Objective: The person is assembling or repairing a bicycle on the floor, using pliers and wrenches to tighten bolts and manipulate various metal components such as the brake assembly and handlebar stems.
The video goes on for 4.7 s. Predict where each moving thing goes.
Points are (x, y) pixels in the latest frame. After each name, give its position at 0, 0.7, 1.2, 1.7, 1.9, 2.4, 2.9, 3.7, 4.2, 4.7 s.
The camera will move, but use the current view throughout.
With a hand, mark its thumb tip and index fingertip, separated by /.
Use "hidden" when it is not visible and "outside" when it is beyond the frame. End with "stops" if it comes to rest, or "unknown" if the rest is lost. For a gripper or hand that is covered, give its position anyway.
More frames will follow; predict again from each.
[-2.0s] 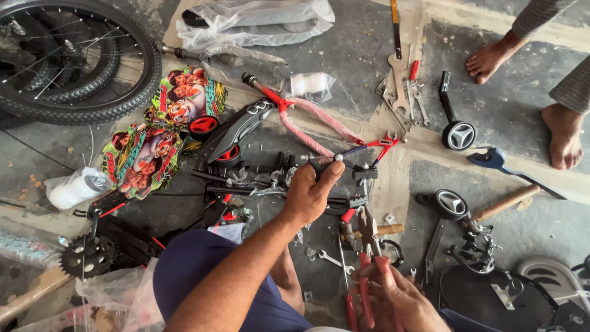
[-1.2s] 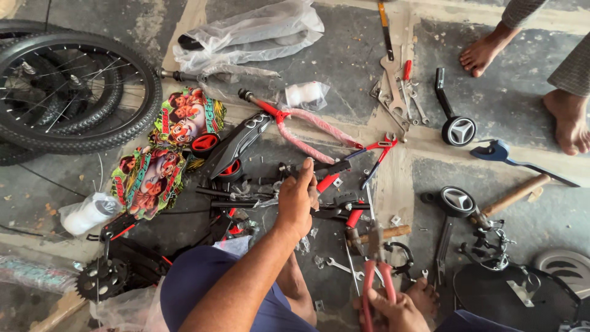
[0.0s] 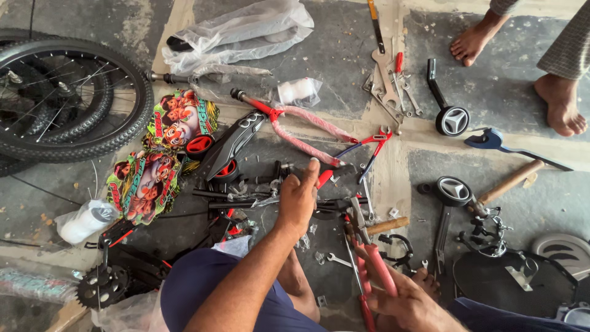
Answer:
red-handled pliers: (367, 251) (360, 258) (358, 259) (351, 262) (350, 263) (386, 272) (421, 297) (393, 283) (397, 271) (391, 273)
black brake caliper: (297, 175) (310, 176) (318, 198) (308, 190) (306, 190) (337, 196) (375, 217) (360, 217) (357, 212) (353, 212)
left hand: (314, 166)/(313, 193) (316, 166)/(312, 190) (320, 166)/(314, 186) (319, 177)/(319, 189) (320, 178)/(318, 191) (347, 187)/(339, 201) (394, 214)/(374, 225) (365, 209)/(356, 221) (367, 205)/(354, 220) (362, 204)/(353, 217)
right hand: (369, 302)/(360, 257) (372, 317)/(357, 263) (357, 310)/(362, 259) (344, 312)/(347, 262) (340, 312)/(348, 262) (375, 321)/(377, 270) (394, 319)/(393, 296) (377, 299)/(391, 293) (377, 289)/(391, 281) (371, 284)/(386, 280)

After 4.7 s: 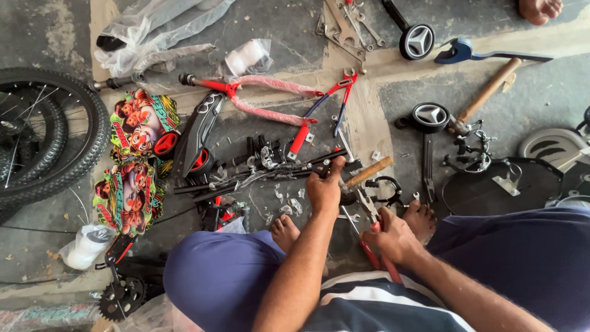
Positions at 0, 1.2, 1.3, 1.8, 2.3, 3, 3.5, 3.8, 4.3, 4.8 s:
red-handled pliers: (376, 226) (337, 215) (335, 219) (317, 239) stops
black brake caliper: (336, 169) (277, 168) (270, 163) (342, 168) (339, 165) (356, 170) (362, 162) (341, 163) (299, 170) (280, 149)
red-handled screwdriver: (358, 232) (358, 232) (358, 232) (358, 232) (358, 232) (358, 232) (358, 232) (358, 232) (358, 232) (330, 218)
left hand: (341, 158)/(337, 173) (286, 157)/(284, 164) (284, 152)/(284, 163) (341, 149)/(328, 165) (319, 157)/(319, 169) (348, 158)/(329, 166) (325, 152)/(329, 146) (331, 170)/(322, 147) (305, 167)/(299, 159) (290, 152)/(274, 145)
right hand: (365, 236)/(380, 227) (338, 219)/(335, 214) (340, 221)/(334, 219) (345, 172)/(341, 180) (352, 175)/(341, 185) (376, 172)/(346, 187) (388, 168)/(356, 181) (383, 157)/(346, 181) (343, 232)/(346, 224) (354, 243)/(353, 239)

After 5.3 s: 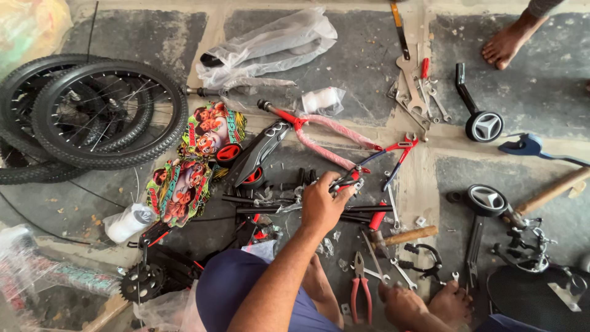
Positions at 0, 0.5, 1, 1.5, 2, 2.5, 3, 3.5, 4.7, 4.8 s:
black brake caliper: (345, 183) (343, 178) (345, 178) (348, 178) (349, 181) (342, 178) (362, 190) (397, 221) (357, 192) (363, 192)
red-handled screwdriver: (378, 267) (403, 258) (396, 251) (399, 260) (397, 261) (398, 252) (375, 267) stops
long silver socket wrench: (393, 206) (393, 206) (393, 206) (393, 206) (393, 206) (393, 206) (393, 206) (393, 206) (421, 223) (439, 233)
left hand: (354, 187)/(341, 179) (353, 184)/(337, 173) (354, 184)/(339, 175) (356, 184)/(342, 178) (355, 184)/(342, 182) (348, 179)/(339, 173) (354, 187)/(359, 187) (373, 200)/(388, 198) (372, 206)/(359, 176) (376, 207)/(364, 177)
right hand: (388, 299)/(383, 290) (445, 291)/(442, 274) (439, 300)/(435, 277) (432, 316)/(429, 296) (430, 319)/(433, 296) (425, 309)/(432, 283) (406, 244)/(401, 241) (416, 226)/(408, 213) (439, 245)/(428, 238) (420, 266)/(421, 246)

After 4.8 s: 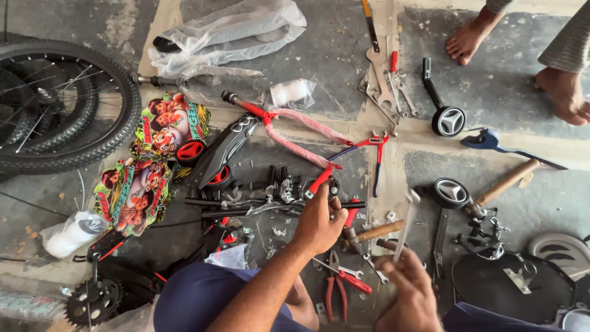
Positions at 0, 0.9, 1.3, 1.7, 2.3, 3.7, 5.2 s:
black brake caliper: (334, 196) (349, 203) (353, 223) (364, 248) (369, 248) (362, 210) (362, 221)
long silver socket wrench: (404, 232) (369, 223) (375, 237) (448, 260) (448, 247) (436, 197) (462, 234)
left hand: (346, 210)/(334, 180) (361, 236)/(362, 193) (355, 244)/(371, 211) (363, 267)/(380, 230) (361, 265)/(381, 221) (374, 213)/(379, 210) (384, 230)/(382, 227)
right hand: (389, 266)/(388, 246) (365, 227)/(370, 227) (372, 242)/(381, 248) (390, 264)/(377, 245) (388, 259)/(377, 240) (388, 241)/(388, 233) (383, 251)/(390, 245)

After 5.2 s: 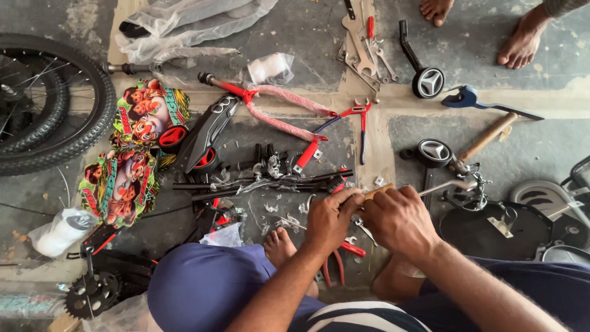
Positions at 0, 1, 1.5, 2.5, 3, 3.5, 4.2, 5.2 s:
black brake caliper: (341, 190) (355, 200) (359, 203) (355, 208) (359, 212) (353, 193) (362, 199) (363, 213)
long silver socket wrench: (433, 189) (430, 178) (429, 172) (431, 187) (434, 197) (431, 232) (383, 208) (387, 251)
left hand: (362, 196)/(360, 194) (361, 190)/(359, 187) (363, 194)/(360, 190) (359, 197)/(358, 195) (366, 202)/(363, 199) (364, 195)/(361, 193) (344, 188)/(347, 189) (360, 199)/(360, 207)
right hand: (363, 216)/(369, 209) (365, 210)/(371, 217) (376, 215)/(370, 206) (370, 221)/(374, 215) (372, 227)/(373, 217) (365, 221)/(378, 227) (363, 210)/(366, 213) (372, 219)/(371, 230)

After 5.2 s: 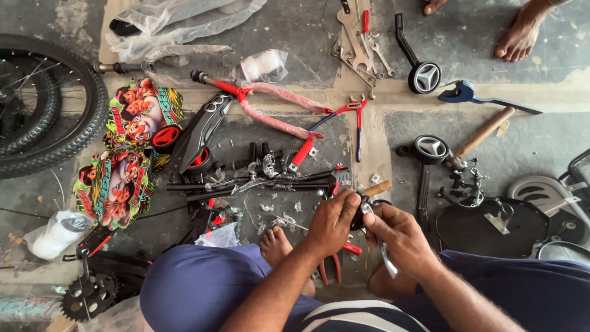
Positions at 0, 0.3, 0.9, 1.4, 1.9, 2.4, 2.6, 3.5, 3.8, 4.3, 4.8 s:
black brake caliper: (359, 210) (368, 241) (363, 219) (362, 227) (364, 218) (365, 215) (360, 210) (349, 198) (348, 200) (348, 203) (353, 209)
long silver socket wrench: (383, 249) (463, 208) (410, 218) (431, 217) (382, 228) (393, 213) (393, 215) (447, 209) (415, 157) (428, 228) (366, 264)
left hand: (356, 196)/(357, 204) (377, 218)/(371, 240) (360, 199)/(358, 222) (361, 198)/(358, 228) (356, 197)/(371, 190) (358, 198)/(372, 203) (355, 195)/(366, 200) (348, 187)/(355, 190) (353, 191)/(355, 189) stops
right hand: (368, 216)/(367, 227) (386, 251)/(393, 234) (402, 229)/(393, 213) (386, 240)/(365, 223) (366, 234)/(366, 208) (374, 213)/(379, 196) (369, 214)/(373, 195) (373, 217)/(382, 208) (371, 209)/(366, 204) (365, 215)/(369, 210) (362, 209)/(351, 214)

